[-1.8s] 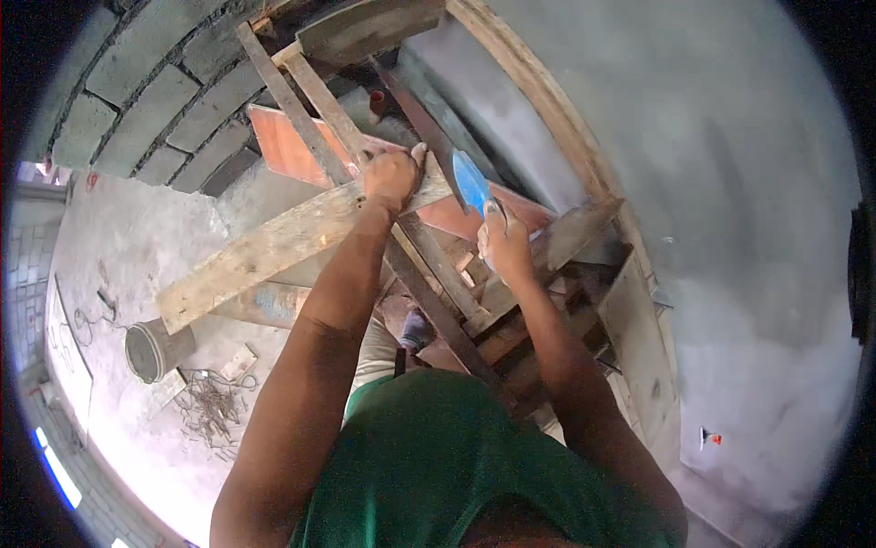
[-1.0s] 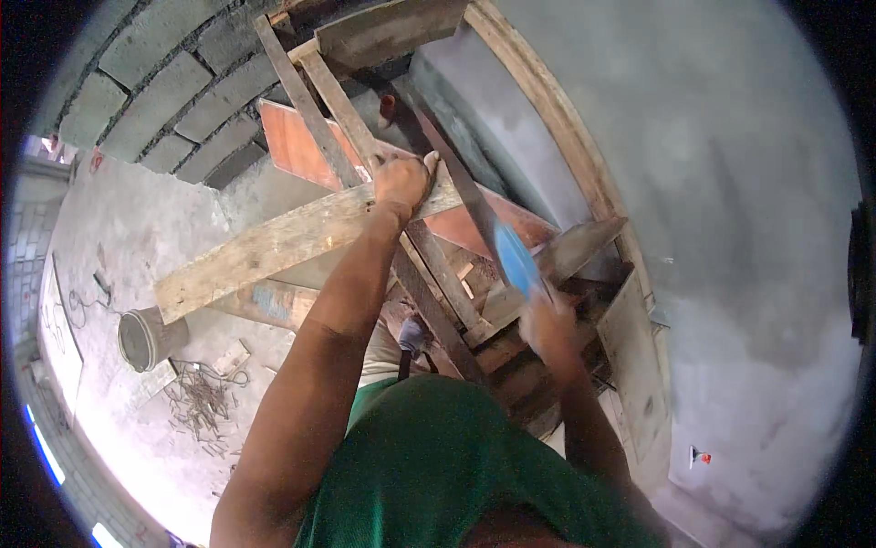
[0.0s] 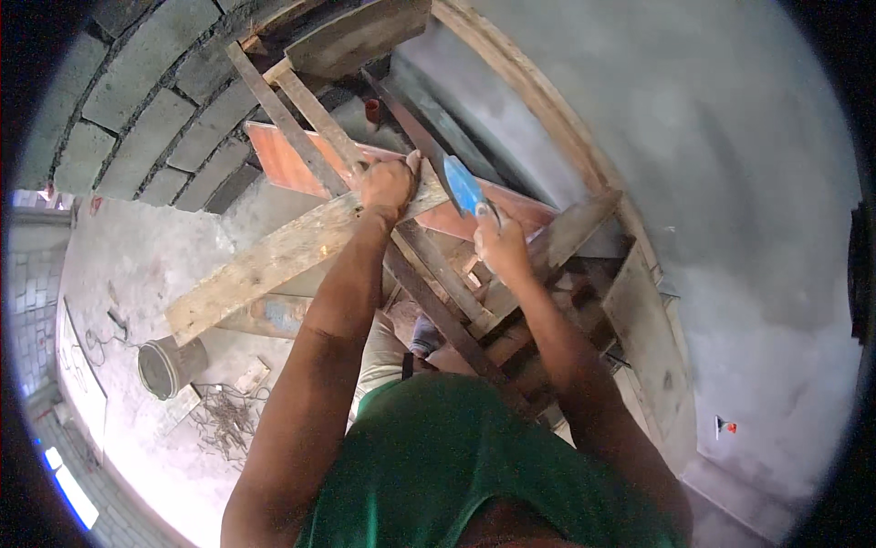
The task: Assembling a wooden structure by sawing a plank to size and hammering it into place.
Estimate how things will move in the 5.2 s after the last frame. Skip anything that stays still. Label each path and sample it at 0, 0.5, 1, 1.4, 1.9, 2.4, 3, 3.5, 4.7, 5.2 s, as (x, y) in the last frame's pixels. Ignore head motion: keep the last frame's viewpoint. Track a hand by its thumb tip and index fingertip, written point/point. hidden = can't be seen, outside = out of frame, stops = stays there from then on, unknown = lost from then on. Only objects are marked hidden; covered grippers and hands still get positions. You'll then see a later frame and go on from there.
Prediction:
hand saw with blue handle: (430, 148) (428, 154) (456, 198) (477, 229) (431, 178) (424, 147) (420, 145) (422, 141) (428, 154) (445, 183)
pale wooden plank: (298, 248) (296, 251) (291, 254) (290, 256) (285, 262) (296, 254) stops
right hand: (480, 217)/(476, 226) (480, 214)/(478, 216) (513, 283)/(514, 268) (532, 312)/(534, 294) (499, 254)/(500, 243) (482, 230)/(483, 223) (479, 214)/(478, 219) (476, 216)/(475, 216) (480, 206)/(478, 215) (501, 262)/(504, 250)

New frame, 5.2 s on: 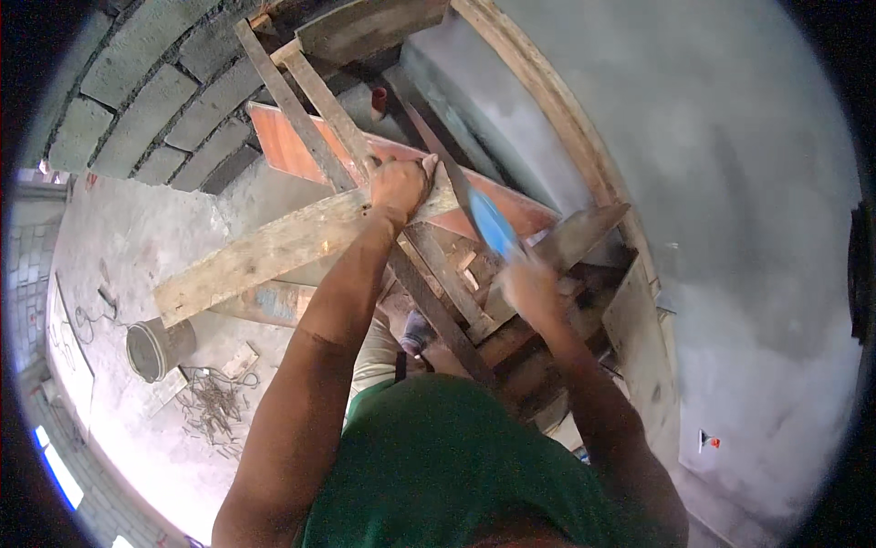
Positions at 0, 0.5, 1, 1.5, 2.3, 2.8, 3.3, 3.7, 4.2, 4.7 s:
hand saw with blue handle: (458, 182) (495, 245) (500, 256) (465, 205) (485, 229) (444, 156) (447, 155) (495, 264) (464, 215) (452, 170)
right hand: (508, 268)/(511, 255) (560, 317)/(560, 306) (553, 342)/(555, 321) (518, 272)/(519, 265) (542, 300)/(534, 312) (493, 220)/(488, 229) (496, 223)/(493, 233) (552, 340)/(552, 318) (523, 279)/(518, 274) (501, 222)/(498, 219)

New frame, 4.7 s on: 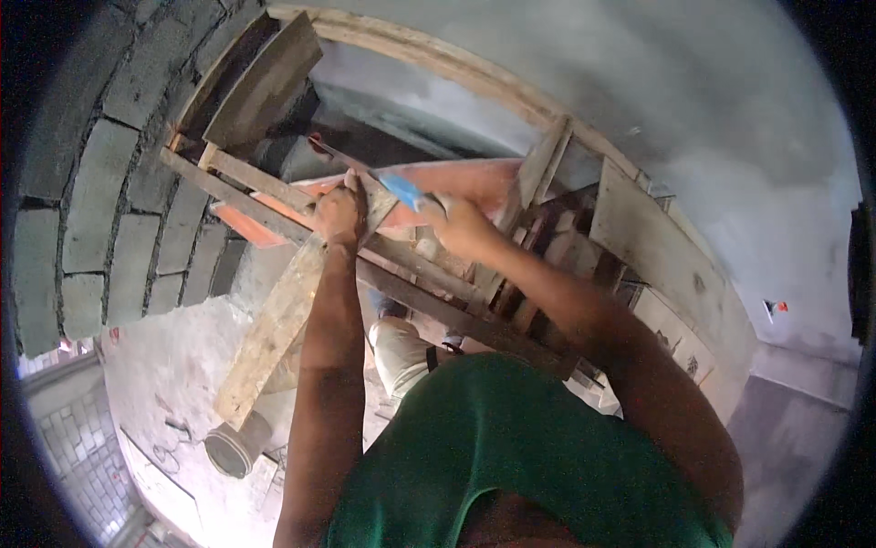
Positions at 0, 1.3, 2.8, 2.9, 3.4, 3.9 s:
hand saw with blue handle: (379, 178) (530, 237) (694, 339) stops
pale wooden plank: (293, 299) (334, 208) (458, 260) (452, 256) (391, 199) (356, 217)
left hand: (358, 168)/(351, 193) (339, 171)/(322, 178) (515, 244)/(502, 150) (434, 238)/(426, 164) (377, 213)/(385, 172) (320, 208)/(320, 181)
right hand: (435, 202)/(437, 199) (608, 306)/(605, 298) (593, 292)/(591, 254) (592, 293)/(592, 256) (552, 306)/(571, 287) (497, 304)/(523, 274)

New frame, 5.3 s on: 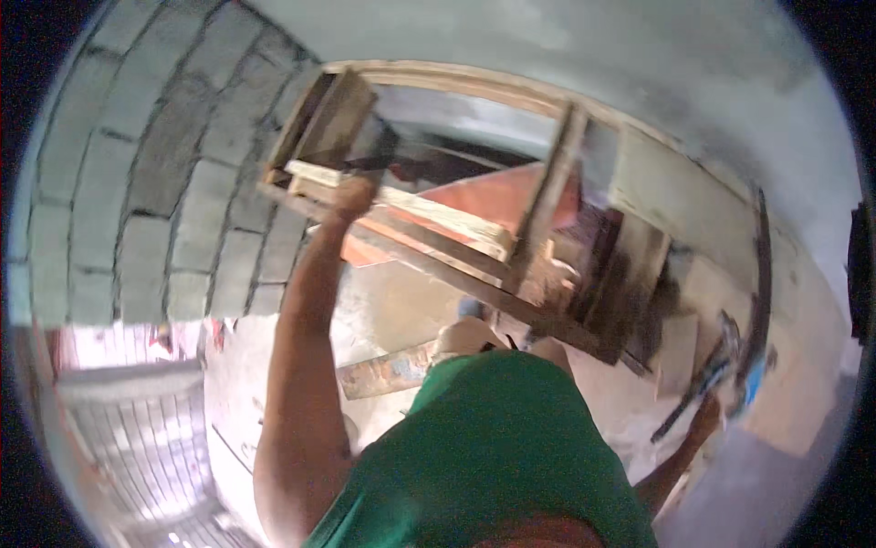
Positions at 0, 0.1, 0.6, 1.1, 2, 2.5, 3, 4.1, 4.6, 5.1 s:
claw hammer: (699, 385) (699, 384) (691, 384) (683, 391) (512, 264) (463, 208) (471, 282) (467, 255) (390, 175) (357, 151)
left hand: (373, 188)/(371, 187) (381, 187)/(384, 181) (387, 187)/(390, 182) (384, 189)/(390, 180) (392, 193)/(392, 189) (392, 196)/(393, 195) (387, 196)/(388, 196) (409, 200)/(412, 197) (414, 200)/(416, 201) (429, 197)/(431, 195)
right hand: (705, 393)/(712, 392) (688, 393)/(698, 393) (684, 383)/(682, 389) (688, 386)/(684, 388) (532, 310)/(550, 295) (537, 266)/(550, 254) (549, 332)/(552, 309) (536, 304)/(556, 280) (467, 206)/(478, 190) (384, 151)/(393, 151)

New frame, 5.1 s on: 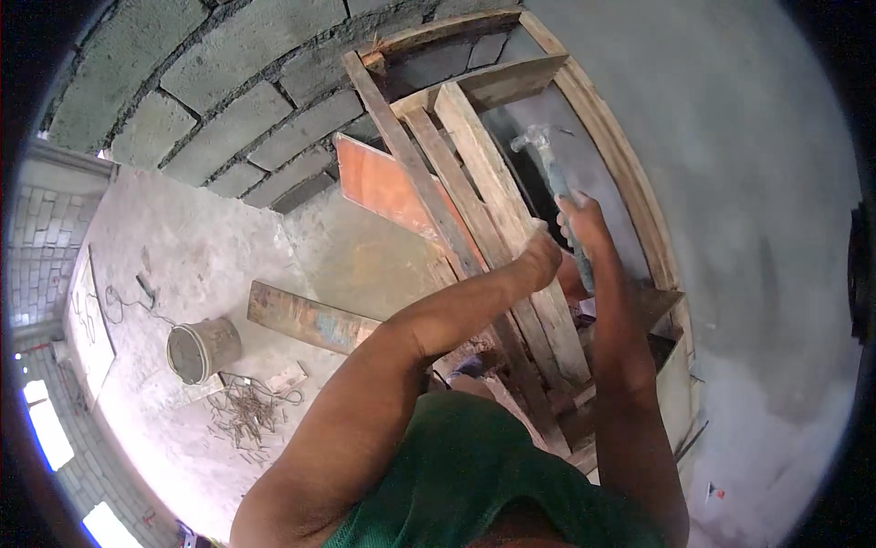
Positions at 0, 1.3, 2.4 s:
claw hammer: (558, 189) (515, 135) (544, 162)
right hand: (556, 194)/(555, 196) (522, 161)/(528, 144) (544, 178)/(543, 165)

